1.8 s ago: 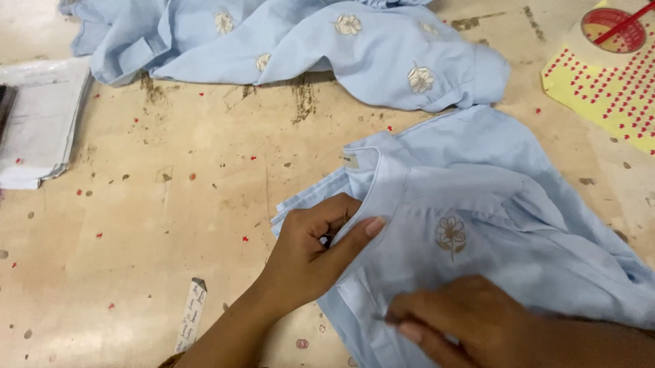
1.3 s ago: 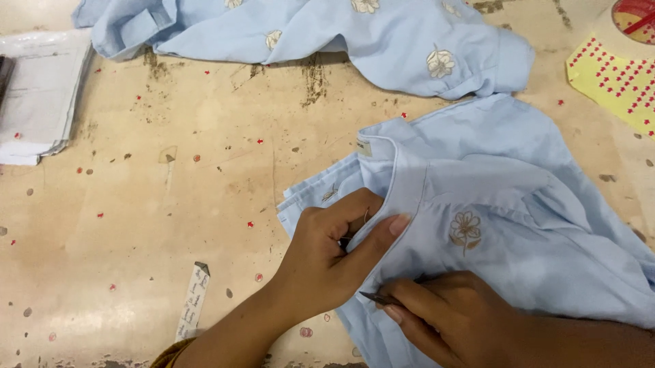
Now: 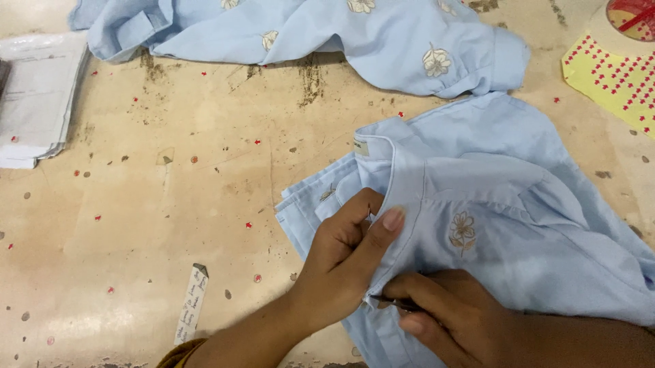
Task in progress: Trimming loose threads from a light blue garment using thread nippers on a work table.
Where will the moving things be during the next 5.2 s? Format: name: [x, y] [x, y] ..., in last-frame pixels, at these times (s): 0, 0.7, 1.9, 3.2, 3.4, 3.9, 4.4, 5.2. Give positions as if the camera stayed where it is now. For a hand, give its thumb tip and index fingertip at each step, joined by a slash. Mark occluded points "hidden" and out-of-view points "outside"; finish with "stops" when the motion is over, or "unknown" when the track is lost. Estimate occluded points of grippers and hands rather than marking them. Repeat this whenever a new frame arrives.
black thread nippers: [401, 304] [408, 298] [406, 309] [406, 311] [408, 307] [410, 316] [404, 312] [408, 322]
left hand: [398, 215]/[388, 240] [399, 216]/[384, 244] [402, 229]/[384, 253] [406, 230]/[387, 254] stops
right hand: [407, 322]/[376, 302] [424, 293]/[404, 319] [396, 314]/[385, 317] [396, 316]/[386, 316] [400, 312]/[384, 320] [401, 322]/[386, 321] [400, 318]/[379, 312] [398, 327]/[386, 321]

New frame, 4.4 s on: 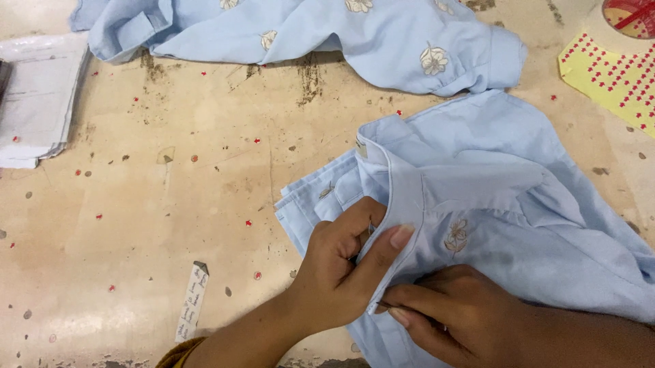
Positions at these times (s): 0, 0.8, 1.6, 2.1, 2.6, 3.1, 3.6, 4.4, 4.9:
black thread nippers: [401, 309] [405, 319] [399, 309] [410, 298] [408, 310] [414, 299] [408, 296] [477, 294] [446, 296]
light blue embroidered shirt: [476, 256] [476, 261] [474, 257] [474, 257] [480, 257] [499, 271] [496, 272] [489, 278] [495, 270]
left hand: [402, 232]/[384, 250] [402, 231]/[383, 253] [406, 231]/[387, 252] [405, 230]/[385, 255] [405, 223]/[389, 246] [405, 221]/[392, 240] [403, 226]/[390, 242] [402, 230]/[397, 240] [397, 229]/[408, 238]
right hand: [396, 315]/[377, 309] [394, 323]/[383, 318] [391, 314]/[376, 310] [406, 303]/[394, 317] [399, 291]/[392, 297] [411, 305]/[394, 305] [403, 301]/[392, 302] [476, 242]/[451, 270] [422, 291]/[413, 290]

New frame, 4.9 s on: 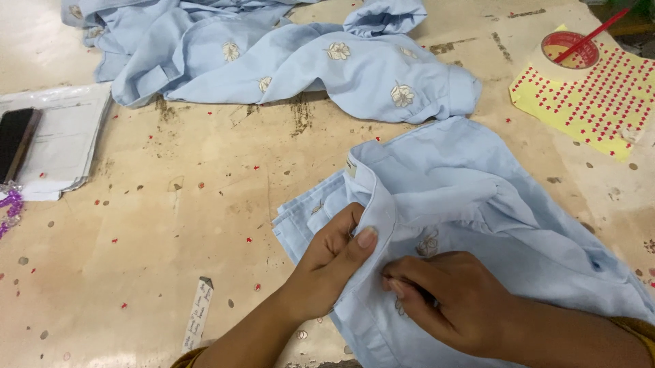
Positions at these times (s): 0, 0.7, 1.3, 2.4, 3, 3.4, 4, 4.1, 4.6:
black thread nippers: [418, 289] [438, 277] [445, 257] [417, 305] [412, 290] stops
left hand: [370, 231]/[381, 241] [375, 242]/[386, 240] [375, 247]/[403, 223] [378, 243]/[405, 220] [379, 246]/[406, 224] [381, 251]/[408, 225] [384, 255]/[408, 227] [383, 256]/[409, 226] [387, 260]/[410, 230]
right hand: [397, 286]/[391, 287] [419, 273]/[409, 281] [428, 253]/[420, 263] [397, 304]/[393, 300] [400, 291]/[392, 290] stops

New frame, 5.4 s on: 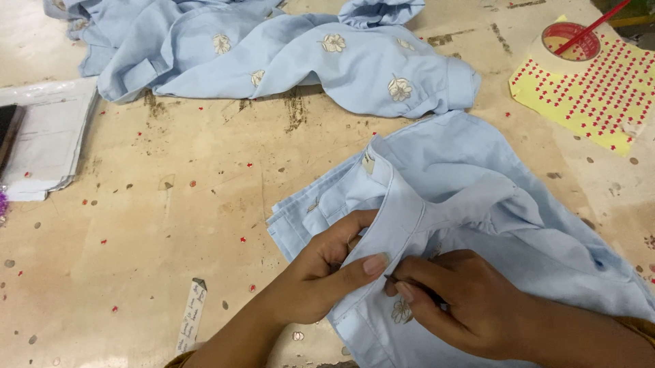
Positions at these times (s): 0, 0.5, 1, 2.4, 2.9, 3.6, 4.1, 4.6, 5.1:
black thread nippers: [418, 287] [418, 289] [418, 290] [414, 295] [415, 295] [411, 305] stops
right hand: [403, 289]/[392, 290] [403, 292]/[392, 292] [404, 293]/[395, 293] [404, 297]/[391, 300] [402, 298]/[389, 296] [400, 303]/[398, 302] [396, 303]/[390, 301] [395, 302]/[392, 299] [397, 307]/[394, 295]

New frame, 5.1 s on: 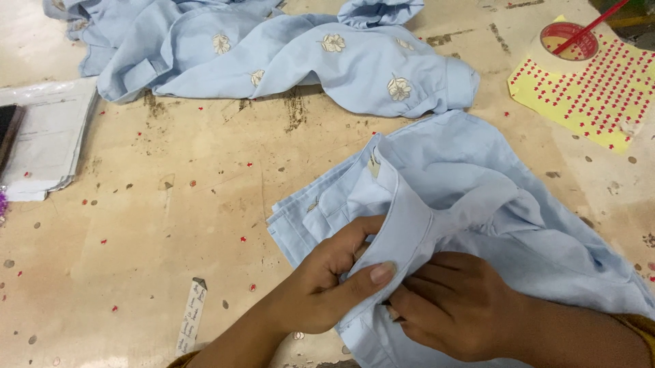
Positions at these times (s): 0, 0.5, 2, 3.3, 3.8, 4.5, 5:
black thread nippers: [407, 305] [438, 287] [431, 299] [410, 296] [407, 291] [415, 306] [407, 299]
left hand: [385, 267]/[406, 222] [380, 250]/[402, 211] [372, 229]/[354, 253] [390, 251]/[384, 266] stops
right hand: [397, 305]/[394, 293] [386, 296]/[398, 269] [406, 296]/[403, 300] [395, 299]/[393, 298] [394, 295]/[395, 298] [399, 306]/[387, 302] [392, 301]/[385, 295]

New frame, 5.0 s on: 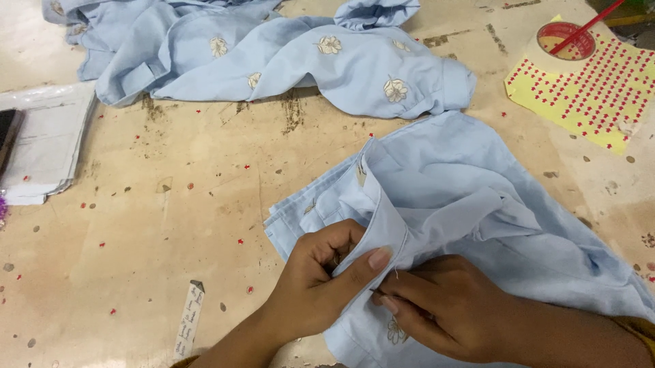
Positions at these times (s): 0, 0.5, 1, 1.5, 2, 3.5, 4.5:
black thread nippers: [401, 302] [415, 321] [417, 301] [425, 306] [399, 325] [423, 269] [426, 270]
left hand: [384, 252]/[376, 269] [386, 252]/[370, 273] [386, 251]/[375, 270] [383, 248]/[380, 264] [391, 250]/[378, 270] [381, 246]/[393, 262] [381, 249]/[391, 266]
right hand: [386, 303]/[380, 297] [398, 317]/[391, 314] [388, 291]/[394, 297] [382, 311]/[399, 285] [392, 316]/[392, 312] [412, 269]/[417, 272] [412, 268]/[413, 280]

